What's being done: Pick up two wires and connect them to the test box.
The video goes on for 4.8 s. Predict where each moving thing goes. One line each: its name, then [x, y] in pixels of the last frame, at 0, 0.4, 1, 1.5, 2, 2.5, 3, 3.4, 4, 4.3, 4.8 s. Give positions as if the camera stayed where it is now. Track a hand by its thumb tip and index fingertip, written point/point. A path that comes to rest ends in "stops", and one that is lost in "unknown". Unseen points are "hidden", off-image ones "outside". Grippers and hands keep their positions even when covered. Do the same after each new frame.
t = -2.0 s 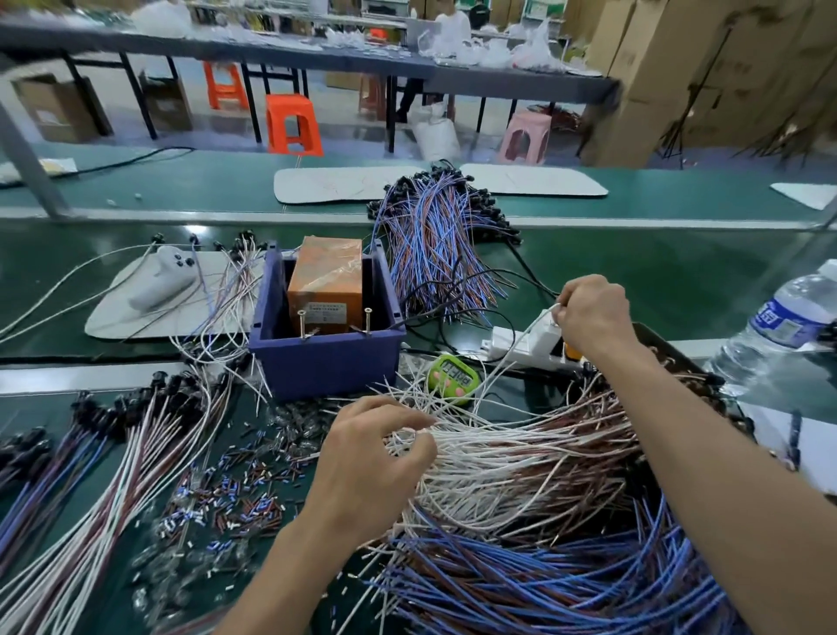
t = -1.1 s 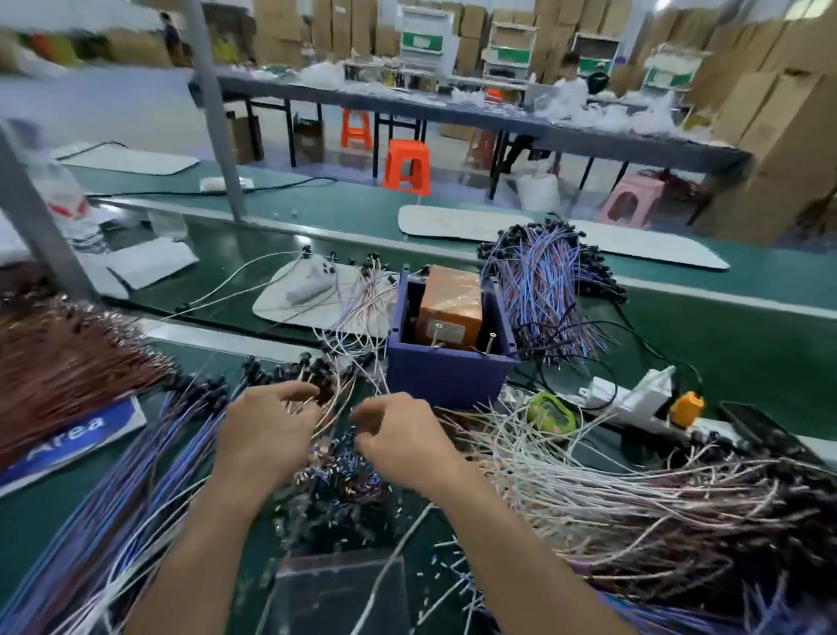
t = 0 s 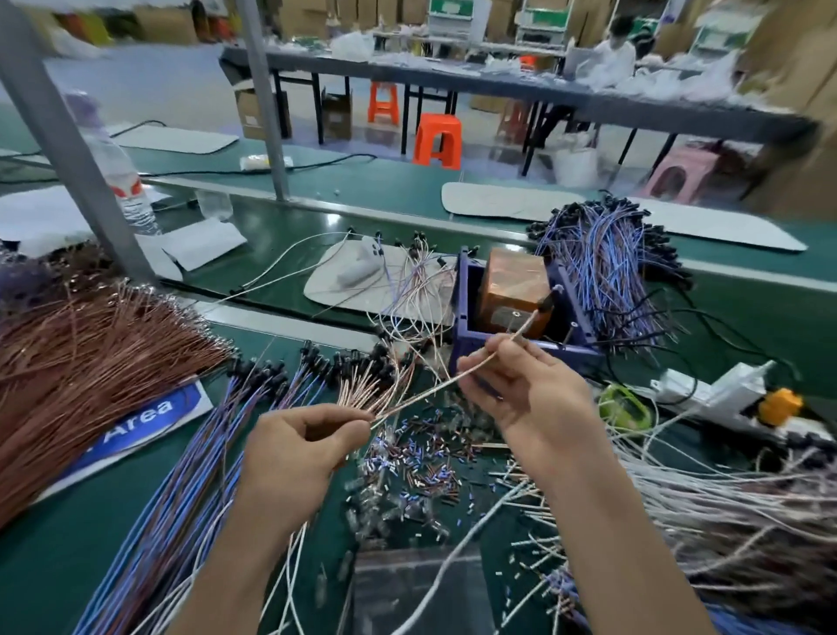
white and brown wire pair with black socket: [425, 393] [519, 454] [575, 457] [592, 448] [589, 417] [571, 452] [572, 426] [575, 420] [577, 422] [575, 422] [594, 482]
left hand: [372, 425]/[372, 409] [480, 446]/[493, 439] [473, 478]/[475, 462] [384, 420]/[381, 400] [505, 440]/[497, 402] [453, 400]/[458, 432] [476, 377]/[490, 418] [491, 376]/[499, 416] [492, 383]/[496, 422] [493, 381]/[497, 421] [505, 398]/[520, 418]
right hand: [499, 347]/[485, 347] [564, 441]/[544, 447] [646, 467]/[633, 459] [665, 467]/[659, 463] [640, 447]/[635, 438] [641, 454]/[638, 450] [643, 421]/[647, 406] [651, 412]/[650, 396] [647, 410]/[646, 396] [627, 407]/[623, 393] [691, 433]/[666, 443]

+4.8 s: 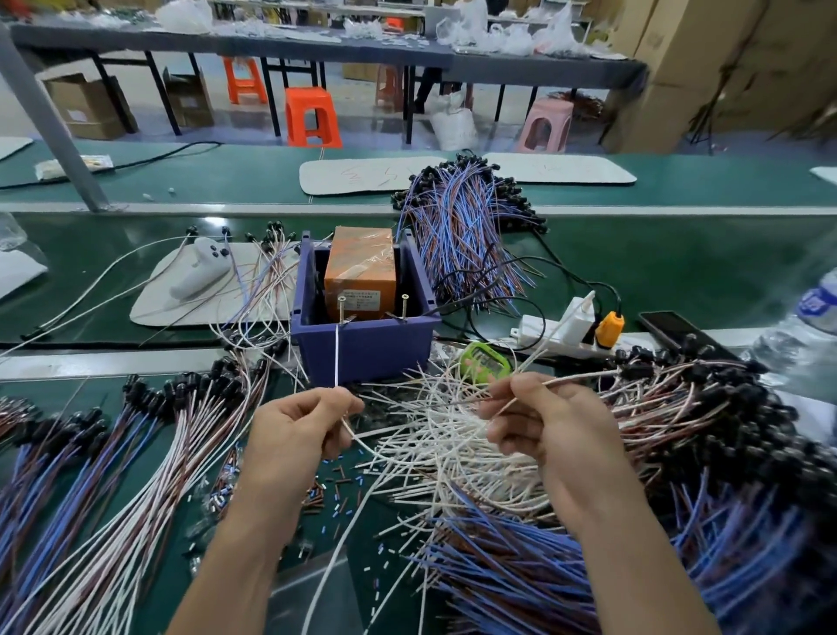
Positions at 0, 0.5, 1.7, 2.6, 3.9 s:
white and brown wire pair with black socket: [438, 452] [541, 522] hidden hidden hidden
blue and brown wire pair with black socket: hidden hidden hidden outside [275, 383]
left hand: [346, 390]/[362, 407] [433, 450]/[438, 464] [267, 435]/[281, 426] [96, 468]/[99, 457] [229, 430]/[233, 416]
right hand: [516, 380]/[494, 396] [659, 459]/[633, 512] [332, 437]/[343, 461] [206, 439]/[182, 455] [331, 325]/[294, 337]

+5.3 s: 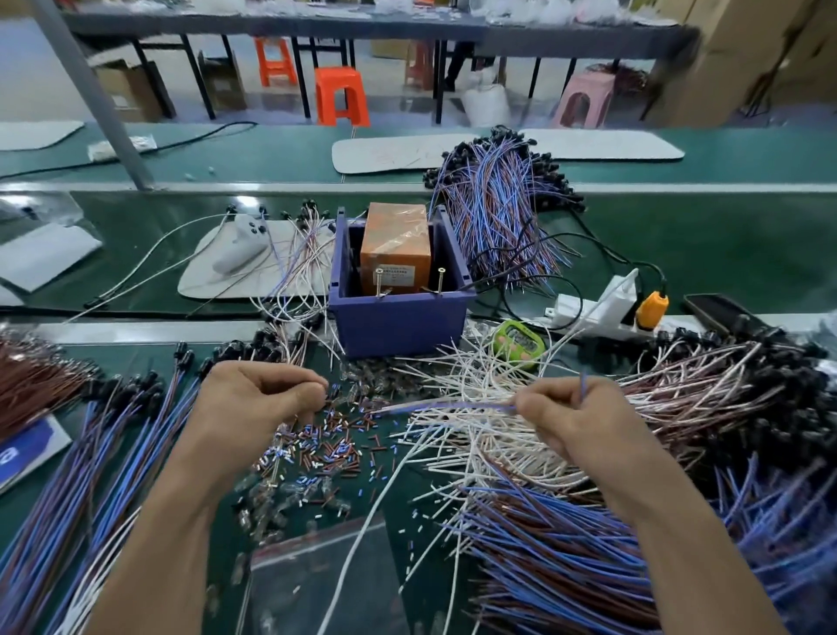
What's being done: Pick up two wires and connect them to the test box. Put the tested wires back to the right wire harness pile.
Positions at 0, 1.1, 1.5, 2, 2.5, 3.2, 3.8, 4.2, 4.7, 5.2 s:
blue and brown wire pair with black socket: [484, 406] [428, 450] [414, 441] [412, 438] [416, 437] [415, 441] [415, 441] [415, 471] [461, 514] [453, 553]
left hand: [321, 396]/[329, 381] [406, 354]/[421, 377] [377, 334]/[396, 339] [383, 330]/[403, 332] [380, 331]/[400, 332] [380, 332]/[400, 335] [363, 337]/[383, 336] [400, 347]/[413, 366] [495, 381]/[467, 426] [452, 376]/[454, 429]
right hand: [511, 399]/[503, 409] [447, 368]/[438, 387] [452, 337]/[444, 360] [438, 345]/[440, 370] [439, 345]/[440, 367] [449, 344]/[449, 366] [453, 343]/[452, 368] [427, 383]/[428, 394] [469, 428]/[471, 442] [451, 425]/[435, 441]

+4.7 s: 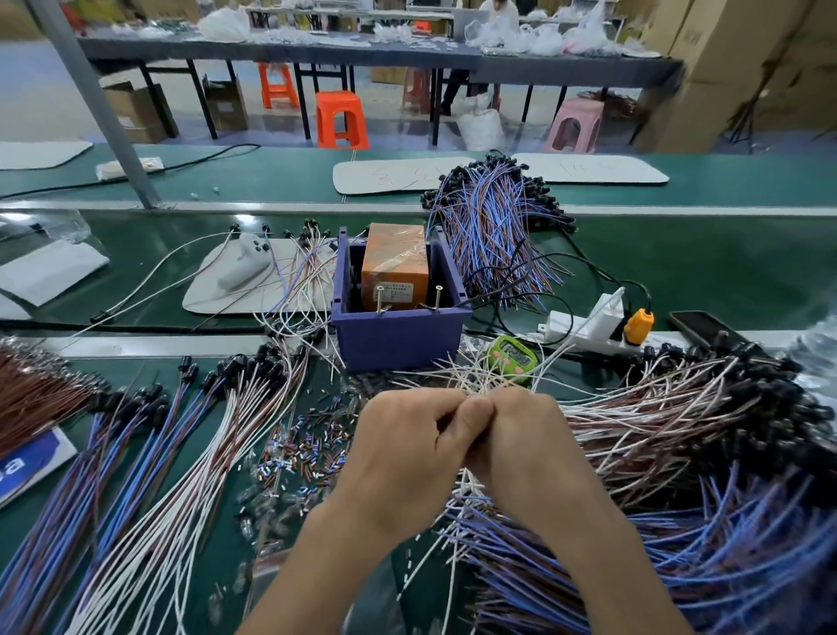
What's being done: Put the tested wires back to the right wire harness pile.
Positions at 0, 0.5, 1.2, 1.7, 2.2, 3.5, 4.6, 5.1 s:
blue and brown wire pair with black socket: [458, 517] [451, 555] [436, 560] [447, 562] [455, 574] [428, 572] [425, 563] [430, 564]
left hand: [490, 390]/[464, 434] [450, 386]/[451, 437] [444, 392]/[442, 456] [432, 391]/[411, 444] [389, 394]/[375, 431] [309, 417]/[307, 415] [445, 479]/[441, 453] [434, 481]/[434, 455]
right hand: [466, 436]/[467, 449] [448, 433]/[434, 447] [446, 431]/[434, 455] [436, 425]/[430, 452] [443, 446]/[441, 466] [431, 450]/[427, 434] [434, 489]/[438, 462] [432, 477]/[435, 457]

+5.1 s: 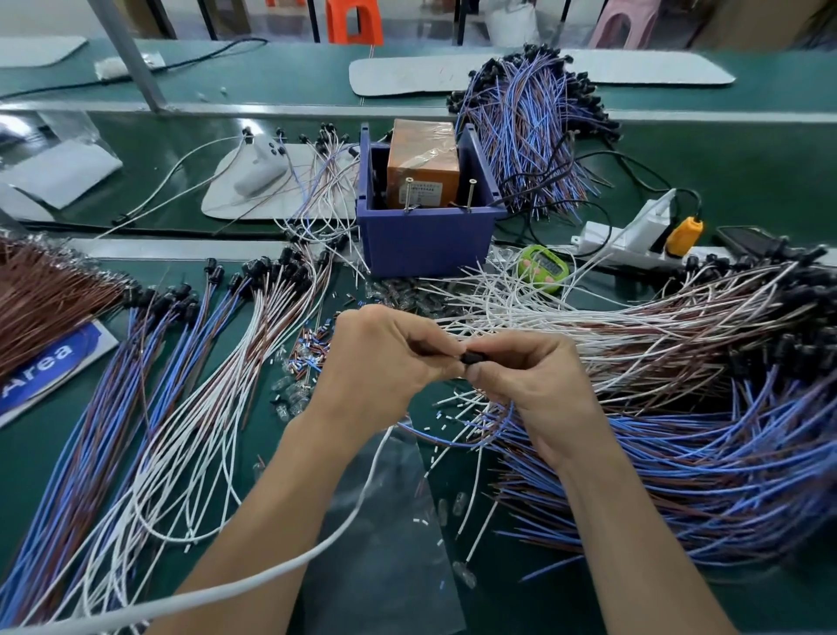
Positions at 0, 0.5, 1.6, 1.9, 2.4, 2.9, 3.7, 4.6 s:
blue and brown wire pair with black socket: [458, 444] [463, 447] [465, 448] [465, 445] [465, 446] [466, 448] [495, 349] [489, 382]
tiny clear light bulb: [462, 357] [450, 359] [452, 375] [454, 374] [449, 370] hidden hidden [509, 281]
left hand: [463, 372]/[464, 347] [454, 371]/[453, 349] [446, 370]/[448, 353] [446, 375]/[452, 360] [448, 368]/[448, 355] [464, 383]/[440, 365] [405, 349]/[416, 342] [441, 297]/[446, 298]
right hand: [461, 369]/[465, 349] [454, 373]/[450, 354] [458, 376]/[451, 361] [459, 374]/[450, 357] [449, 370]/[444, 351] [448, 375]/[446, 357] [558, 268]/[539, 290] [455, 310]/[437, 334]

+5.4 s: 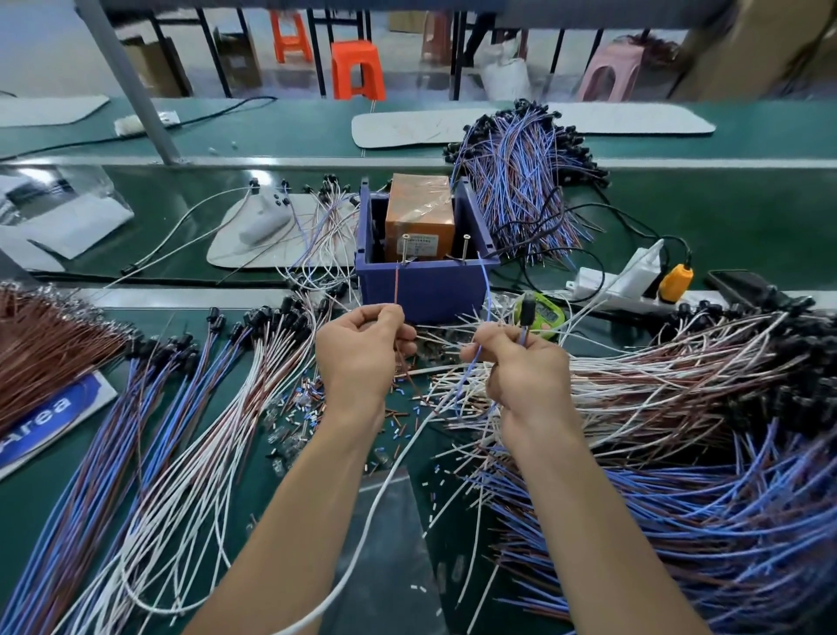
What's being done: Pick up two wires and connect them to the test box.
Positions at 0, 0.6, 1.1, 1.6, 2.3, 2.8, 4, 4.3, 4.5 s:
blue and brown wire pair with black socket: [464, 386] [465, 387] [464, 383] [468, 400] [659, 478] [707, 529] hidden hidden hidden
blue and brown wire pair with black socket: hidden hidden hidden hidden hidden hidden [208, 384] [200, 349] [256, 338]
tiny clear light bulb: [530, 296] [529, 301] [521, 296] [540, 311] hidden hidden hidden hidden hidden
left hand: [395, 314]/[403, 319] [401, 301]/[407, 306] [403, 301]/[409, 305] [399, 305]/[407, 311] [557, 405]/[567, 443] [554, 418]/[553, 464] [211, 392]/[205, 392] [192, 360]/[194, 353] [253, 356]/[258, 338]
right hand: [481, 333]/[477, 337] [481, 332]/[480, 340] [474, 329]/[472, 341] [481, 344]/[478, 355] [786, 439]/[758, 414] outside [278, 376]/[263, 371] [239, 347]/[232, 359] [276, 291]/[255, 302]

